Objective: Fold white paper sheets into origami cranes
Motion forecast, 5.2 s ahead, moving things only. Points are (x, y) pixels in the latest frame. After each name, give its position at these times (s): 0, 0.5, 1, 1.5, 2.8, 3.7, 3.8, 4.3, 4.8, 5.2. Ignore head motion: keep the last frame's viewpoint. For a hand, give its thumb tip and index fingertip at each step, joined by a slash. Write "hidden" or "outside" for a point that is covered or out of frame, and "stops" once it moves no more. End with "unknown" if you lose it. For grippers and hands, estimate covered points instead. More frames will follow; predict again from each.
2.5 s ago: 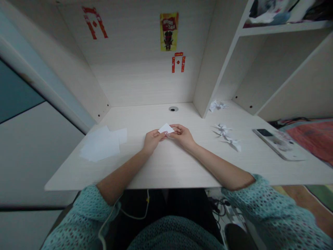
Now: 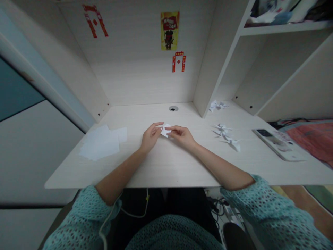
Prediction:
right hand: (168, 135)/(166, 130) (169, 137)/(167, 127) (172, 129)/(170, 132) (171, 130)/(169, 130) (171, 129)/(171, 128) (171, 130)/(180, 131) (170, 130)/(181, 131) (171, 131)/(182, 131) (171, 132)/(175, 127) (172, 131)/(177, 127)

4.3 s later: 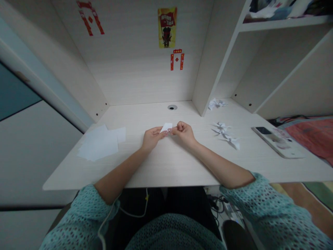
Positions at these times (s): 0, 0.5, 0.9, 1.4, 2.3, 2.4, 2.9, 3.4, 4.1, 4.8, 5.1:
left hand: (167, 132)/(167, 128) (167, 133)/(164, 125) (167, 132)/(165, 125) (167, 132)/(166, 133) (167, 134)/(168, 134) (168, 134)/(168, 134) (167, 133)/(166, 134) (167, 133)/(166, 134) (167, 134)/(166, 136) (162, 128)/(163, 133) (166, 131)/(165, 133)
right hand: (170, 130)/(181, 130) (169, 131)/(174, 126) (171, 130)/(176, 126) (171, 129)/(175, 125) (169, 129)/(168, 130) (169, 128)/(168, 129) (168, 129)/(170, 133) (168, 130)/(172, 134) (171, 127)/(170, 129) (167, 132)/(166, 123) (168, 131)/(167, 123)

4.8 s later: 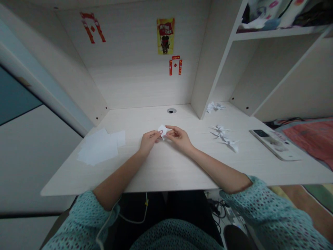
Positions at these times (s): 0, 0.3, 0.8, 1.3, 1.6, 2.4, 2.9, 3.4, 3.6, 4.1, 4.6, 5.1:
left hand: (162, 132)/(163, 136) (165, 134)/(165, 137) (163, 131)/(165, 136) (163, 132)/(165, 132) (162, 131)/(164, 132) (161, 131)/(164, 132) (163, 132)/(160, 122) (164, 134)/(161, 124) (164, 134)/(162, 124) (164, 135)/(165, 127) stops
right hand: (167, 135)/(166, 127) (167, 134)/(167, 127) (165, 137)/(165, 130) (167, 136)/(165, 128) (171, 132)/(168, 126) (165, 140)/(165, 132) (169, 135)/(166, 134) (166, 136)/(166, 137) stops

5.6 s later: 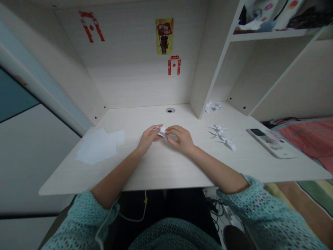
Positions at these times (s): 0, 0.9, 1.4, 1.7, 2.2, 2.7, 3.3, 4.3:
folded white origami paper: (162, 132) (162, 133) (165, 135) (166, 140) (167, 138) (163, 132) stops
left hand: (160, 129)/(162, 126) (159, 128)/(162, 127) (161, 130)/(164, 130) (165, 133)/(168, 136) (169, 138)/(169, 134) (167, 139)/(165, 131) stops
right hand: (168, 137)/(166, 135) (169, 134)/(166, 132) (168, 136)/(164, 129) (168, 139)/(163, 133) (169, 136)/(164, 132) (171, 133)/(165, 128) (171, 130)/(171, 129) (166, 137)/(164, 129)

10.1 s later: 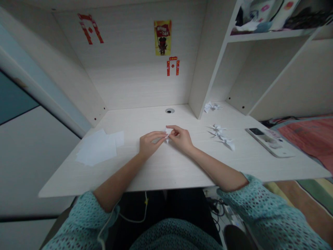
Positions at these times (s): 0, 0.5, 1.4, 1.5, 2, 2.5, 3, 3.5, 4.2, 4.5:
right hand: (169, 135)/(167, 127) (171, 136)/(165, 128) (169, 134)/(166, 125) (168, 133)/(165, 127) (168, 133)/(165, 125) (168, 134)/(165, 129) (168, 136)/(163, 131) (167, 137)/(160, 133) (168, 135)/(167, 132) (167, 136)/(168, 134)

